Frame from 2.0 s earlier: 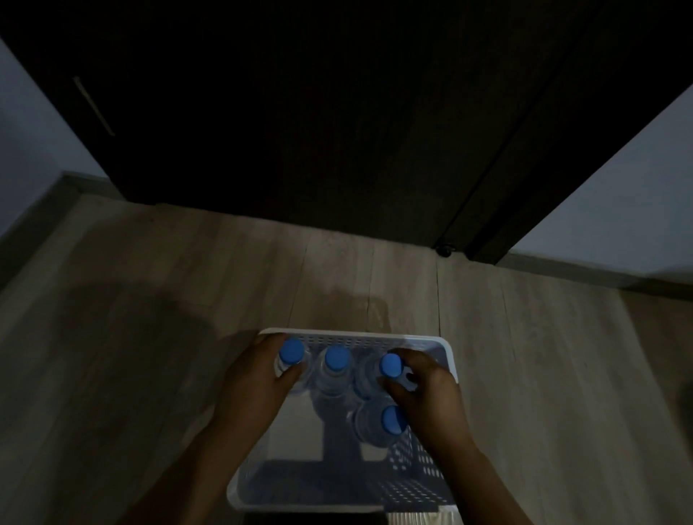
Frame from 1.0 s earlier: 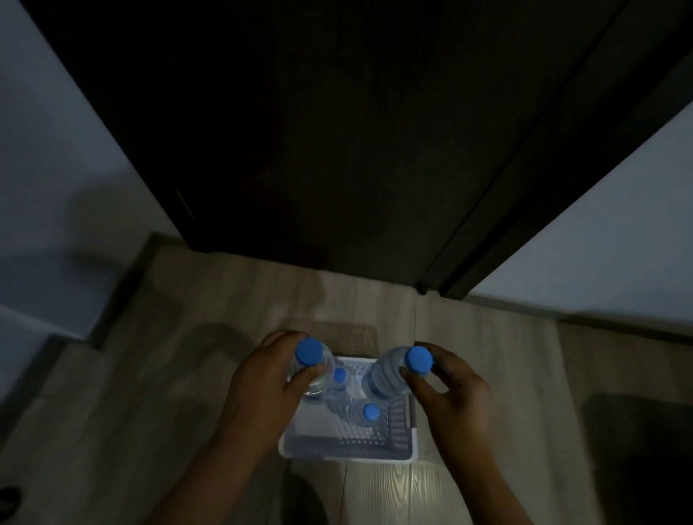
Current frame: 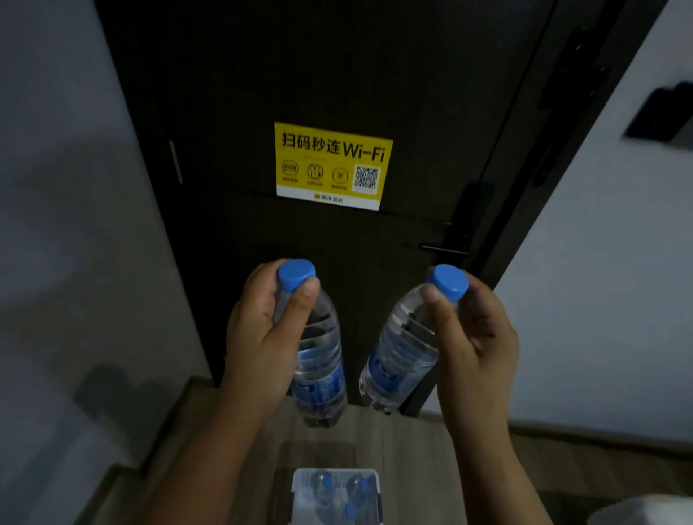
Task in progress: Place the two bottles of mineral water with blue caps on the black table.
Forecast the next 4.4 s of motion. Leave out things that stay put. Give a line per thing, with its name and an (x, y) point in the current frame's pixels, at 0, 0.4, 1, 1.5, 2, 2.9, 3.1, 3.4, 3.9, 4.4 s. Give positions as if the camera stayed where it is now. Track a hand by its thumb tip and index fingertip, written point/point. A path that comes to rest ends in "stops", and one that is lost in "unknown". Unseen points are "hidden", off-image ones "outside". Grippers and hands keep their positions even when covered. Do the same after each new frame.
blue-capped water bottle: (313, 349) (275, 342) (237, 398) hidden hidden hidden hidden hidden hidden hidden
blue-capped water bottle: (407, 344) (396, 331) (337, 307) hidden hidden hidden hidden hidden hidden hidden
left hand: (312, 280)/(315, 271) (260, 218)/(286, 233) (160, 263)/(189, 282) unknown
right hand: (432, 289)/(437, 268) (450, 223)/(427, 213) (328, 197)/(299, 190) unknown

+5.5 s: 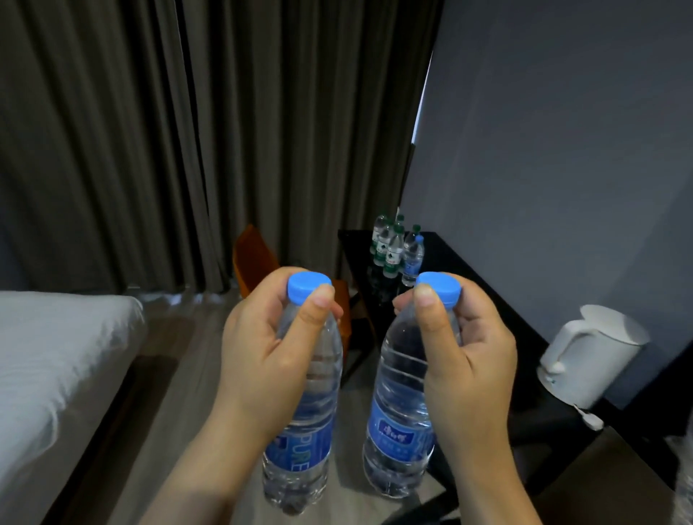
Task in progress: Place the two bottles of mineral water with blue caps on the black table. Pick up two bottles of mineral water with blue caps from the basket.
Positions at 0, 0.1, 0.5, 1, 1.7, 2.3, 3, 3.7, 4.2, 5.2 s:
blue-capped water bottle: (305, 395) (310, 338) (329, 253) (330, 209) (362, 206) (382, 236) (380, 240) (379, 239) (380, 239) (379, 232)
blue-capped water bottle: (408, 390) (394, 340) (380, 265) (371, 226) (389, 225) (409, 240) (401, 252) (398, 252) (400, 263) (400, 263)
left hand: (319, 285)/(332, 305) (327, 248)/(336, 267) (342, 195)/(345, 211) (342, 177)/(346, 187) (376, 193)/(375, 197) (390, 230)/(390, 228) (385, 238)/(387, 236) (385, 239)/(387, 236) (385, 240)/(387, 237) (393, 283)/(405, 286)
right hand: (429, 290)/(409, 287) (412, 254)/(398, 256) (389, 203)/(382, 211) (381, 184)/(380, 189) (400, 201)/(401, 202) (411, 226)/(417, 226) (402, 241)/(410, 239) (400, 242)/(407, 242) (403, 270)/(414, 268) (391, 298)/(407, 306)

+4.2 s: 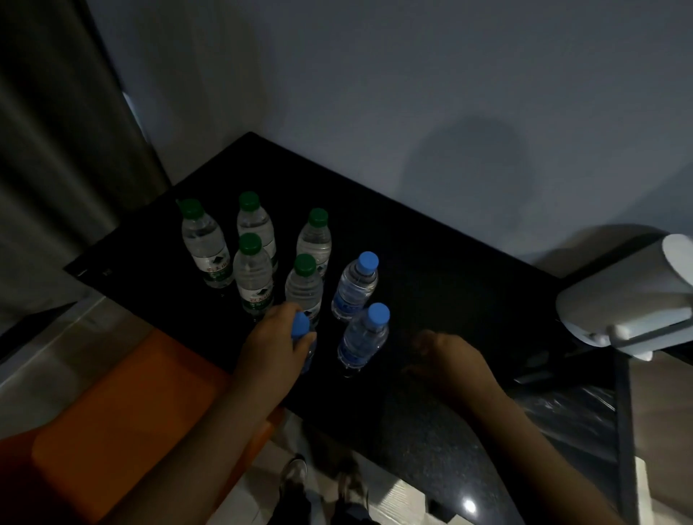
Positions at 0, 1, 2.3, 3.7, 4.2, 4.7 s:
blue-capped water bottle: (302, 342) (322, 367) hidden hidden hidden hidden
left hand: (311, 329)/(302, 312) outside/(542, 497) outside unknown
right hand: (403, 368)/(406, 337) outside unknown

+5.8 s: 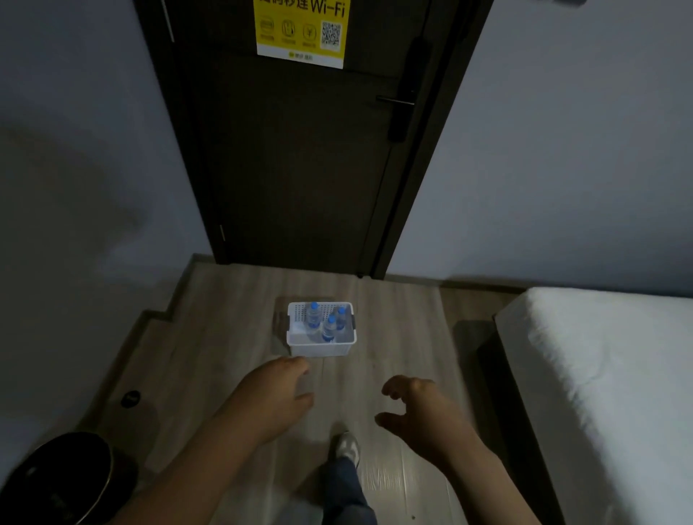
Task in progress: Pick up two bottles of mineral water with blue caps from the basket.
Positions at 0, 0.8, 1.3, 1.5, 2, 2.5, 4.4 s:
blue-capped water bottle: (314, 316) (314, 316) (314, 316) (314, 316) (314, 316) (315, 313) (321, 281)
blue-capped water bottle: (329, 329) (329, 329) (329, 329) (329, 329) (329, 329) (329, 326) (349, 270)
left hand: (320, 388)/(314, 365) (329, 269)/(326, 267) (318, 293)/(315, 286) (316, 302)/(313, 295) (311, 323)/(306, 312) (319, 311)/(313, 300) (326, 257)/(322, 255)
right hand: (373, 416)/(375, 387) (380, 270)/(379, 263) (354, 291)/(356, 285) (346, 305)/(347, 299) (333, 321)/(336, 312) (327, 322)/(332, 314) (351, 252)/(353, 247)

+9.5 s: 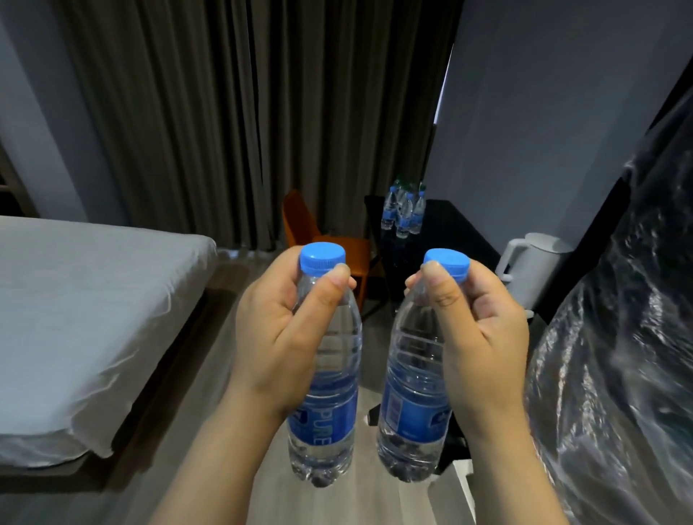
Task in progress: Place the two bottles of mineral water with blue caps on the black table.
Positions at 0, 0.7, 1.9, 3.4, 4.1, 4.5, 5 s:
blue-capped water bottle: (326, 366) (315, 196) (375, 159) (399, 205) stops
blue-capped water bottle: (419, 368) (348, 189) (394, 152) (416, 185) (417, 195) stops
left hand: (335, 266)/(349, 265) (323, 155)/(329, 163) (381, 141)/(384, 144) (403, 206)/(405, 202) stops
right hand: (437, 267)/(417, 266) (363, 162)/(359, 170) (405, 144)/(404, 147) (422, 194)/(426, 195) (421, 203)/(427, 200) (422, 205)/(428, 200) (421, 217)/(429, 217)

